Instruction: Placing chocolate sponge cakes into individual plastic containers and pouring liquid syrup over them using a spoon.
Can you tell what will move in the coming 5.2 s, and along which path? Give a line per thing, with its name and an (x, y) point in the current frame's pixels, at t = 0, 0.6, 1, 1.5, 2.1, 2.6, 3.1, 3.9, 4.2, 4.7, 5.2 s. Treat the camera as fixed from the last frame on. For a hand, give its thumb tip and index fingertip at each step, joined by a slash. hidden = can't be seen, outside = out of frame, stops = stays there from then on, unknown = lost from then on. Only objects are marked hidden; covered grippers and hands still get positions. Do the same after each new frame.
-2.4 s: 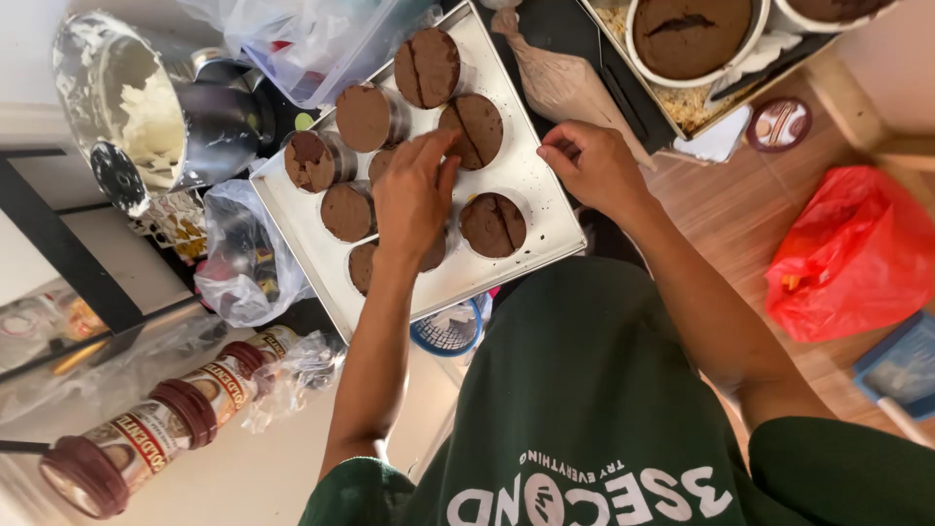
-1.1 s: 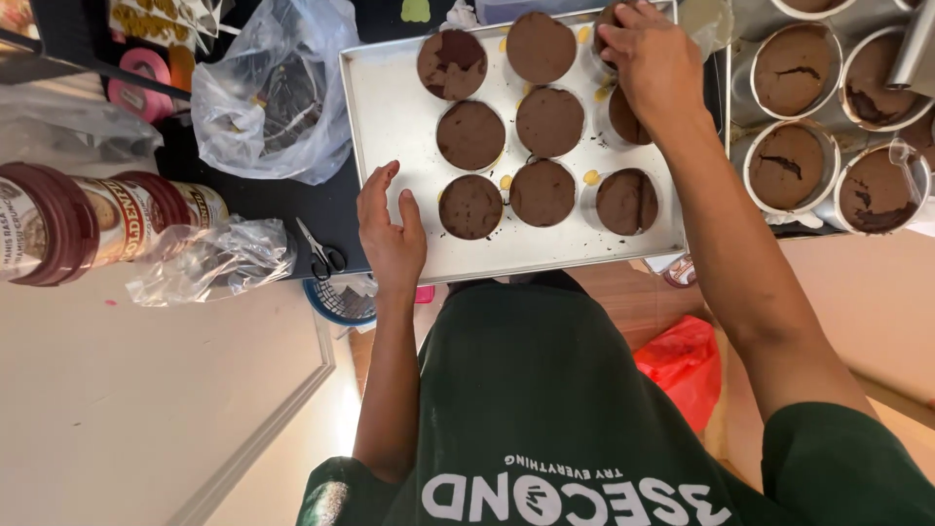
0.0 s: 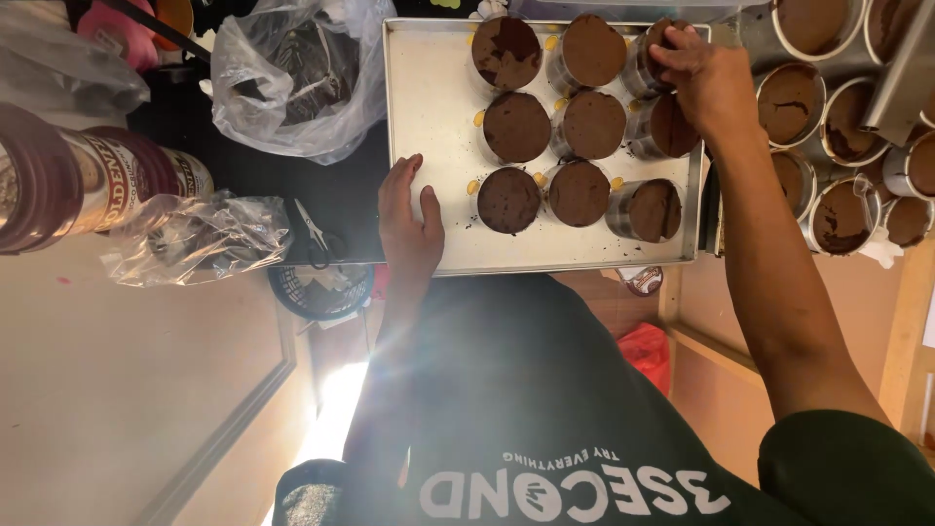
right hand: (669, 73)/(656, 45) (691, 73)/(662, 52) (615, 68)/(594, 52) (603, 76)/(585, 49) (555, 70)/(531, 51) (525, 74)/(498, 68) (527, 76)/(497, 68) (519, 149)/(498, 140) (519, 150)/(500, 139) (539, 132)/(519, 131) (547, 147)/(524, 115)

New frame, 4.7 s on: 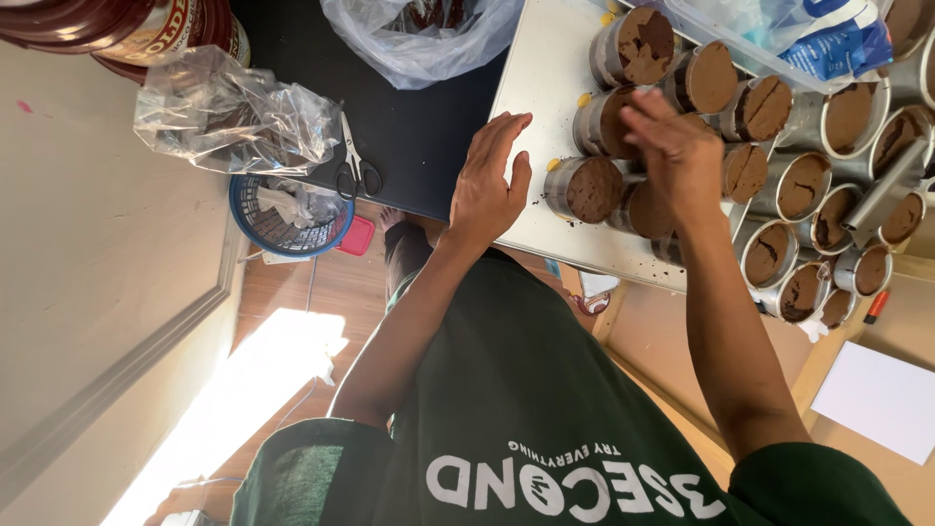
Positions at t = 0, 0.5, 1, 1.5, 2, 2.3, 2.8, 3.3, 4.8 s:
left hand: (523, 158)/(525, 118) (526, 162)/(530, 122) (525, 163)/(529, 123) (524, 163)/(529, 124) (523, 159)/(528, 124) (524, 159)/(530, 124) (529, 167)/(538, 131) (534, 166)/(545, 134) (534, 146)/(543, 108)
right hand: (638, 128)/(625, 120) (648, 145)/(645, 106) (627, 148)/(626, 107) (621, 151)/(619, 106) (591, 205)/(590, 181) (580, 212)/(580, 190) (640, 212)/(646, 191) (647, 218)/(649, 194) (670, 231)/(639, 221)

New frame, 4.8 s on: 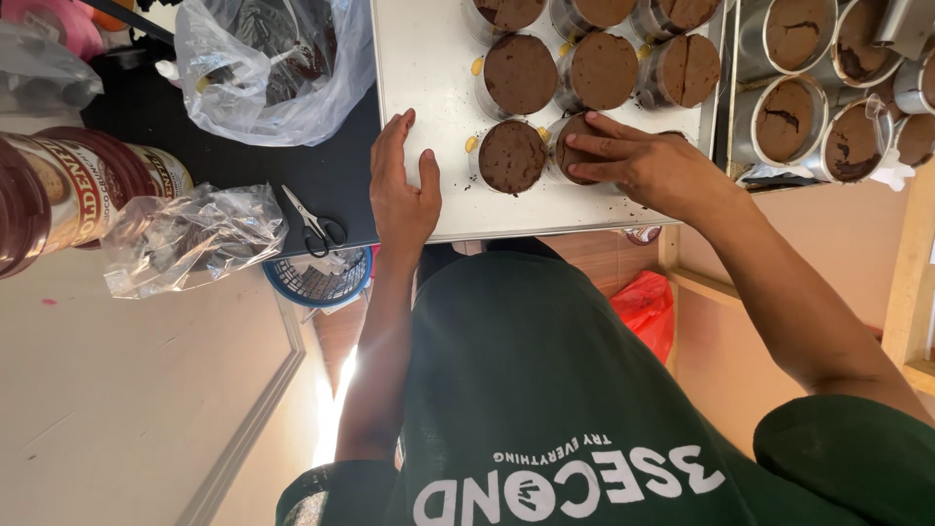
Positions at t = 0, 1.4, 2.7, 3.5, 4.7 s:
left hand: (424, 152)/(410, 115) (425, 163)/(408, 124) (425, 162)/(409, 127) (435, 167)/(421, 125) (413, 168)/(379, 135)
right hand: (616, 164)/(577, 168) (618, 83)/(580, 62) outside (659, 66)/(660, 34) (795, 50)/(789, 50)

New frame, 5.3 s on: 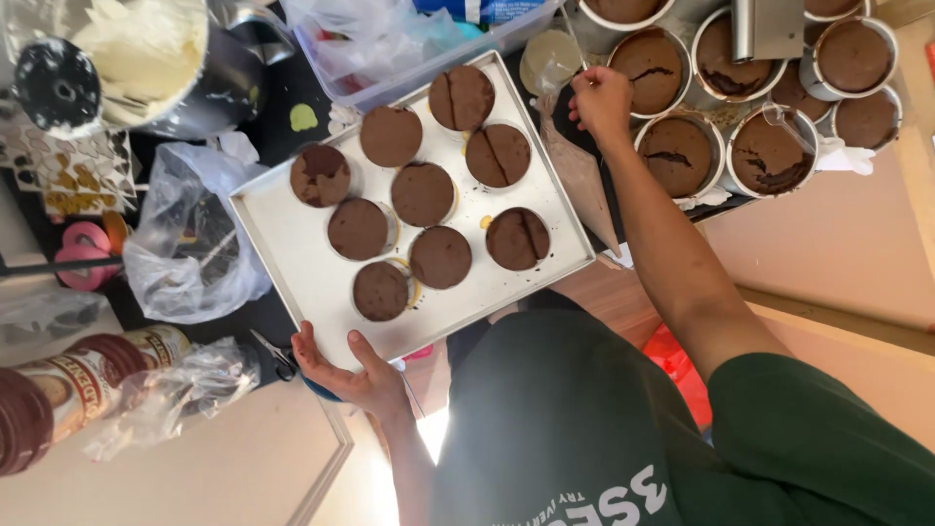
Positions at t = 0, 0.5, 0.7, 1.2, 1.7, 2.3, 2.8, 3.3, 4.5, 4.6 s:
clear plastic cup of syrup: (551, 61) (551, 61) (547, 67) (586, 102) (486, 339) (359, 513) outside outside (284, 453) (285, 434)
clear plastic spoon: (576, 44) (545, 54) (549, 69) (564, 120) (589, 205) (449, 436) (430, 427) (435, 387) (412, 347) (409, 330)
left hand: (353, 336)/(296, 337) (361, 331)/(307, 334) (360, 327)/(306, 326) (380, 312)/(314, 306) (452, 262)/(484, 226) (375, 395)/(418, 351) (359, 406)/(395, 360) (346, 401)/(376, 352) (303, 373)/(333, 337) (299, 364)/(328, 331)
right hand: (578, 82)/(573, 86) (565, 44)/(556, 66) (575, 51)/(563, 70) (639, 63)/(624, 83) (628, 198)/(615, 222) (454, 434)/(455, 429) (456, 434)/(454, 415) (467, 383)/(471, 376) (448, 321)/(457, 329) (450, 305)/(458, 316)

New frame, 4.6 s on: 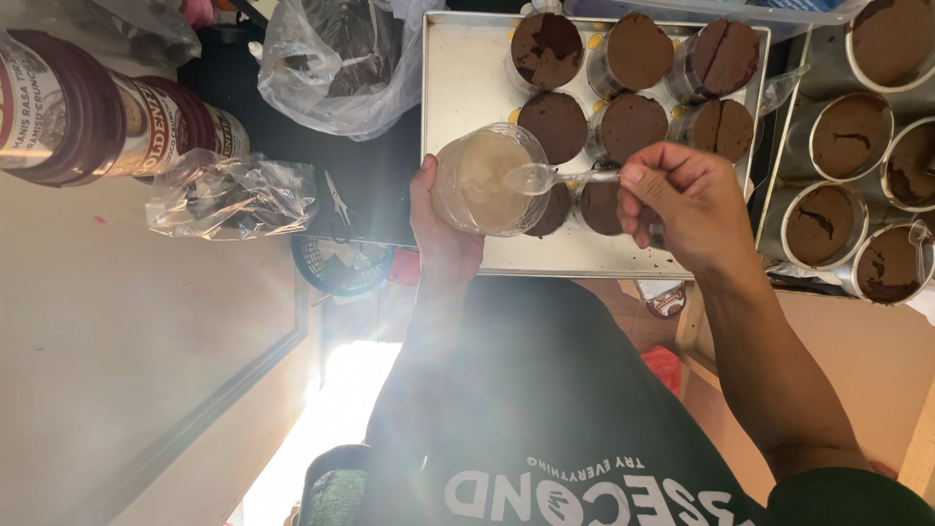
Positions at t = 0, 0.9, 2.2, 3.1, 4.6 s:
clear plastic cup of syrup: (491, 180) (462, 169) (473, 164) (461, 170) (495, 171)
clear plastic spoon: (562, 177) (609, 48) (531, 156) (623, 31) (533, 180)
left hand: (420, 161)/(454, 148) (395, 161)/(434, 142) (403, 143)/(436, 135) (395, 162)/(431, 144) (422, 146)/(458, 138)
right hand: (629, 167)/(626, 183) (653, 56)/(656, 65) (585, 142)/(585, 155) (677, 38)/(676, 49) (581, 165)/(584, 179)

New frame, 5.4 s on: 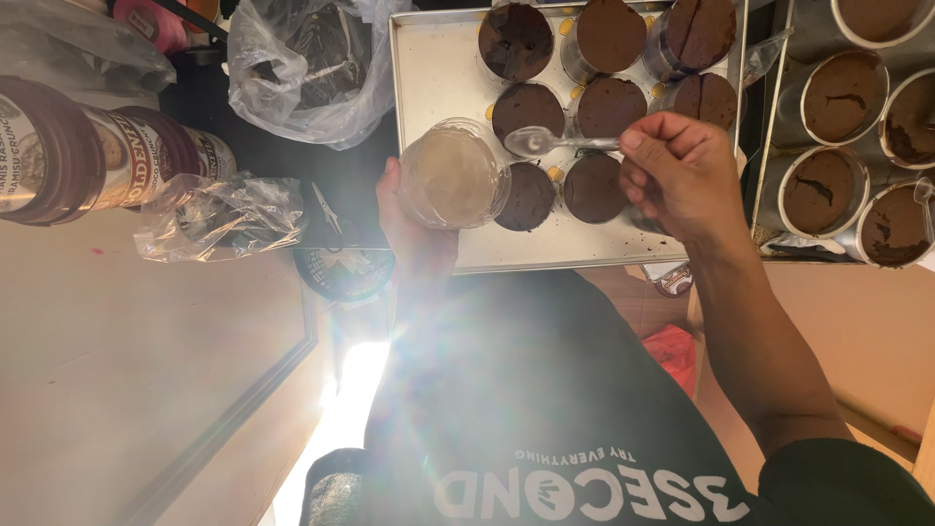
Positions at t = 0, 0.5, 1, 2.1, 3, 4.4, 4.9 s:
clear plastic cup of syrup: (454, 174) (437, 177) (436, 179) (452, 184) (456, 186) (429, 183) (440, 186)
clear plastic spoon: (565, 142) (595, 131) (572, 115) (575, 129) (527, 195) (580, 179) (582, 188)
left hand: (378, 162)/(426, 148) (368, 168)/(410, 153) (373, 175)/(406, 153) (378, 175)/(421, 158) (384, 173)/(430, 156) (356, 182)/(402, 161) (369, 179)/(415, 159)
right hand: (628, 132)/(627, 147) (649, 129)/(649, 141) (620, 117)/(622, 129) (639, 139)/(640, 148) (585, 184)/(587, 194) (634, 183)/(635, 193) (637, 204)/(642, 210)

